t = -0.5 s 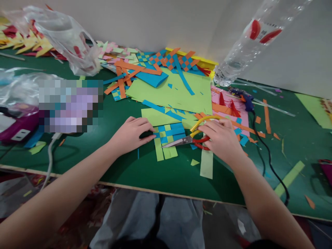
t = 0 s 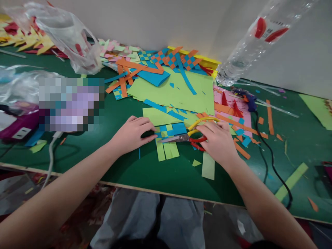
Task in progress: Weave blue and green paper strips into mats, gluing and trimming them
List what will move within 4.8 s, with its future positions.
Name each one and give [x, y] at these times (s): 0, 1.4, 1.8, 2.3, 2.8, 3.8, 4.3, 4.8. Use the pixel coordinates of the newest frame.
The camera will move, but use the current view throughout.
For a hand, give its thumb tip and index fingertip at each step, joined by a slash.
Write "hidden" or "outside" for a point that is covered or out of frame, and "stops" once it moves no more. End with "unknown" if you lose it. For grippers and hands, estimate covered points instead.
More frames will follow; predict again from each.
red and yellow scissors: [188, 137] [193, 140] [190, 142] [191, 143] [217, 115] [217, 119] stops
blue and green woven paper mat: [169, 137] [169, 137] [169, 138] [169, 138] [169, 137] [162, 128] [151, 114] [166, 131]
left hand: [156, 135]/[153, 133] [156, 134]/[153, 133] [156, 135]/[153, 133] [156, 135]/[153, 133] [156, 134]/[156, 126] [148, 127]/[147, 115] [139, 121]/[136, 117] [157, 139]/[162, 135]
right hand: [206, 133]/[196, 130] [212, 134]/[201, 132] [208, 136]/[197, 134] [209, 138]/[196, 135] [218, 125]/[228, 116] [194, 137]/[189, 132] [269, 105]/[264, 108] [201, 132]/[200, 127]

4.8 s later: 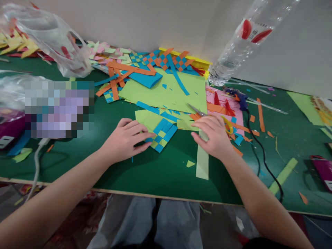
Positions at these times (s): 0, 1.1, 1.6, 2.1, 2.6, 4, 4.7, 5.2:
blue and green woven paper mat: [158, 133] [151, 143] [149, 139] [150, 140] [150, 139] [146, 137] stops
dark blue hot glue gun: [239, 98] [239, 98] [239, 98] [242, 96] [248, 89] [210, 110] [181, 124] [173, 129]
left hand: [149, 141]/[155, 137] [146, 154]/[153, 144] [147, 146]/[146, 141] [147, 147]/[147, 143] [145, 144]/[146, 138] [149, 145]/[155, 134] [144, 144]/[148, 142] [141, 144]/[146, 143]
right hand: [194, 133]/[192, 128] [233, 112]/[234, 108] [243, 98]/[251, 99] [238, 97]/[243, 96] [234, 100]/[248, 97] [202, 124]/[220, 111] [188, 137]/[193, 124] [184, 140]/[185, 127]

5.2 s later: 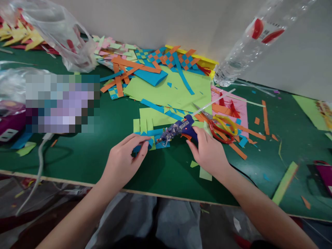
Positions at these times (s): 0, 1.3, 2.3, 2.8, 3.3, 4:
dark blue hot glue gun: [181, 129] [179, 128] [193, 125] [242, 106] [254, 107] [259, 108]
left hand: [146, 143]/[150, 142] [146, 144]/[149, 142] [144, 144]/[149, 140] [140, 144]/[146, 136] [119, 145]/[126, 142] [124, 144]/[129, 143]
right hand: [189, 140]/[190, 128] [190, 139]/[192, 127] [199, 136]/[206, 123] [237, 121]/[252, 109] [244, 115]/[257, 113] [251, 113]/[263, 115]

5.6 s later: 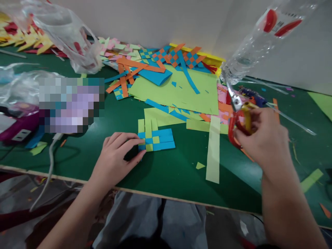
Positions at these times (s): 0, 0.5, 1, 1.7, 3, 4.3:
red and yellow scissors: [239, 111] [191, 149] [192, 150] [190, 149] [204, 147] [215, 119]
blue and green woven paper mat: [154, 138] [153, 137] [154, 137] [154, 137] [154, 137] [158, 147]
left hand: [142, 149]/[144, 143] [141, 148]/[144, 146] [141, 149]/[144, 148] [141, 148]/[144, 148] [142, 149]/[143, 146] [143, 161]/[145, 156]
right hand: [232, 129]/[246, 113] [207, 152]/[204, 143] [208, 152]/[203, 146] [208, 150]/[203, 144] [228, 144]/[216, 141] [216, 130]/[224, 118]

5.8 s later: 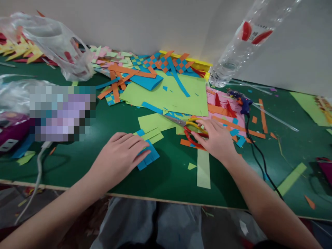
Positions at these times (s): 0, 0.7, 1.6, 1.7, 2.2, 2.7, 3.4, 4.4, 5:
dark blue hot glue gun: [242, 100] [242, 100] [242, 100] [242, 100] [242, 100] [242, 100] [242, 100] [243, 100] [209, 110]
left hand: [149, 151]/[147, 149] [157, 152]/[154, 146] [155, 148]/[153, 145] [155, 149]/[153, 146] [151, 144]/[154, 145] [156, 148]/[151, 147] [142, 141]/[140, 138] [136, 138]/[135, 137] [136, 135]/[135, 136]
right hand: [195, 132]/[195, 122] [209, 130]/[202, 125] [210, 130]/[205, 125] [210, 130]/[205, 126] [211, 129]/[206, 125] [210, 129]/[205, 126] [227, 119]/[225, 114] [241, 99]/[247, 106] [206, 124]/[219, 112]

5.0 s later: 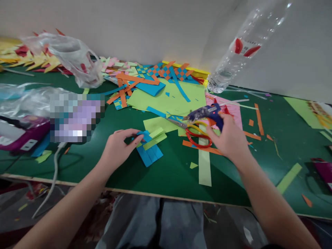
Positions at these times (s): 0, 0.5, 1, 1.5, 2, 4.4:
dark blue hot glue gun: [207, 113] [181, 127] [175, 131] [175, 131] [178, 131] [240, 101]
left hand: [142, 136]/[141, 137] [140, 133]/[139, 135] [139, 133]/[139, 135] [139, 134]/[140, 136] [140, 134]/[141, 136] [134, 126]/[136, 125]
right hand: [205, 126]/[216, 115] [187, 141]/[193, 128] [185, 143]/[188, 130] [186, 144]/[188, 131] [186, 145]/[190, 130] [232, 103]/[246, 103]

